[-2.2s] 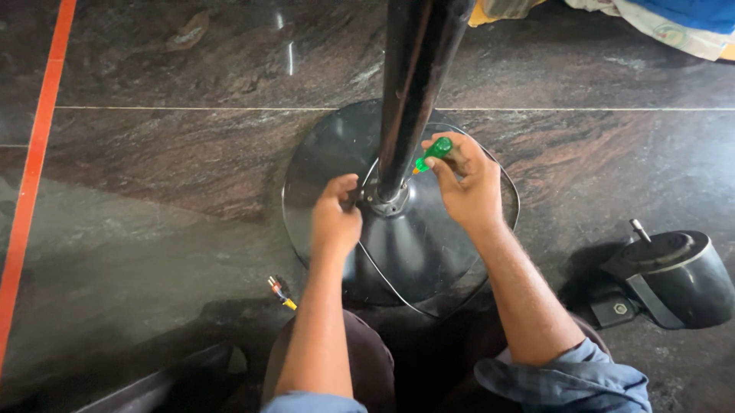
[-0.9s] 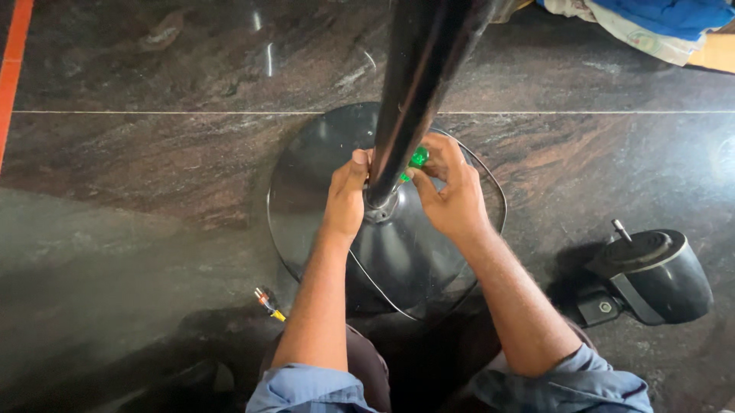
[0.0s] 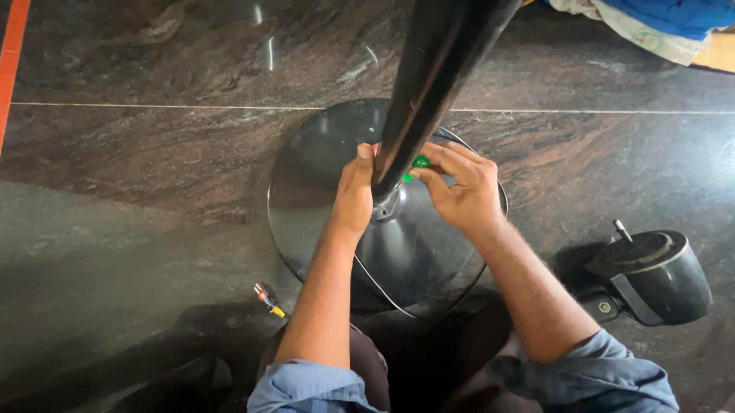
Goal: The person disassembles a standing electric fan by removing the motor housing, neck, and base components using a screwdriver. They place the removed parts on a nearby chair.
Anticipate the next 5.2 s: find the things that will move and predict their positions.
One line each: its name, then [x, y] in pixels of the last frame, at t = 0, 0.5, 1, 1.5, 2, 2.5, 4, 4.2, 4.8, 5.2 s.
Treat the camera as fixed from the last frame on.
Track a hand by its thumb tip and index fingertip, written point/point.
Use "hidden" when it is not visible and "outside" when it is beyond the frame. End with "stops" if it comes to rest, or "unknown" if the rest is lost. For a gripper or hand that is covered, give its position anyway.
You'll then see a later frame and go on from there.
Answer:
green-handled screwdriver: [416, 168] [423, 178] [428, 175] [432, 173] [422, 184] [422, 179] [415, 161] [419, 157] [414, 162] [415, 164]
black fan stand pole: [419, 98] [421, 88] [437, 89] [433, 90] [434, 90] [430, 91] [421, 92] stops
left hand: [359, 148]/[402, 147] [419, 166]/[403, 125] [425, 167]/[409, 125] [423, 169]/[407, 124] [422, 170]/[410, 131] [422, 168]/[405, 124] [408, 172]/[392, 133] [412, 168]/[393, 139] [417, 170]/[384, 132] [417, 173]/[394, 139]
right hand: [415, 171]/[417, 143] [414, 176]/[411, 163] [446, 156]/[427, 186] [423, 162]/[435, 159] [434, 160]/[430, 158] [445, 153]/[423, 154] [416, 163]/[421, 152] [415, 166]/[424, 150] [416, 167]/[418, 146] [408, 179]/[419, 154]

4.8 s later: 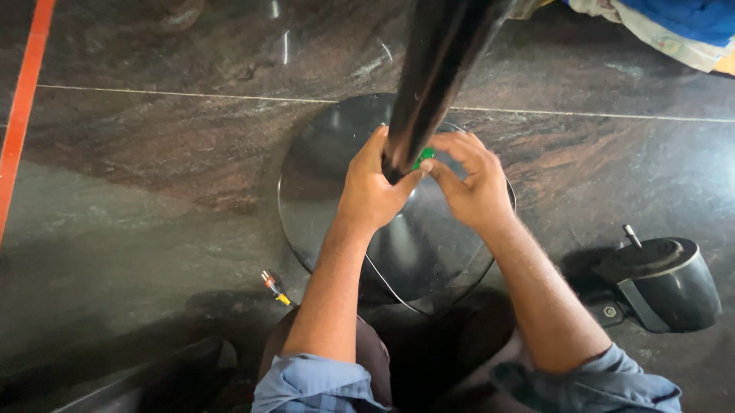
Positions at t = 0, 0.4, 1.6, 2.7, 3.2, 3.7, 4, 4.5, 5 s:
left hand: [426, 166]/[395, 127] [426, 169]/[405, 134] [428, 171]/[407, 143] [421, 171]/[407, 138] [422, 168]/[408, 136] [423, 166]/[412, 134] [426, 171]/[410, 138] stops
right hand: [425, 162]/[428, 142] [417, 174]/[429, 150] [423, 170]/[421, 150] [416, 171]/[427, 149] [415, 175]/[424, 149] [415, 173]/[421, 144] [420, 167]/[431, 143] [414, 170]/[428, 148] [420, 166]/[424, 143]

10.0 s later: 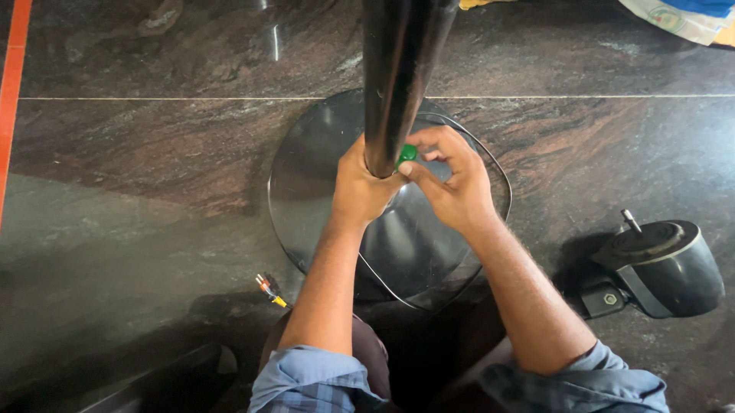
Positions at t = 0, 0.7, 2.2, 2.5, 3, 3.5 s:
green-handled screwdriver: [407, 155] [408, 155] [519, 157] [547, 190] [516, 183] [511, 187]
black fan stand pole: [393, 88] [397, 90] [387, 90] [380, 87] [372, 90] [381, 92]
small metal screw: hidden hidden [533, 164] [502, 181] hidden hidden
left hand: [419, 164]/[400, 137] [417, 171]/[398, 135] [407, 169]/[397, 140] stops
right hand: [405, 167]/[408, 143] [403, 168]/[409, 143] [571, 124]/[567, 114] [580, 147]/[585, 145] [506, 183]/[511, 169] [501, 186]/[506, 183]

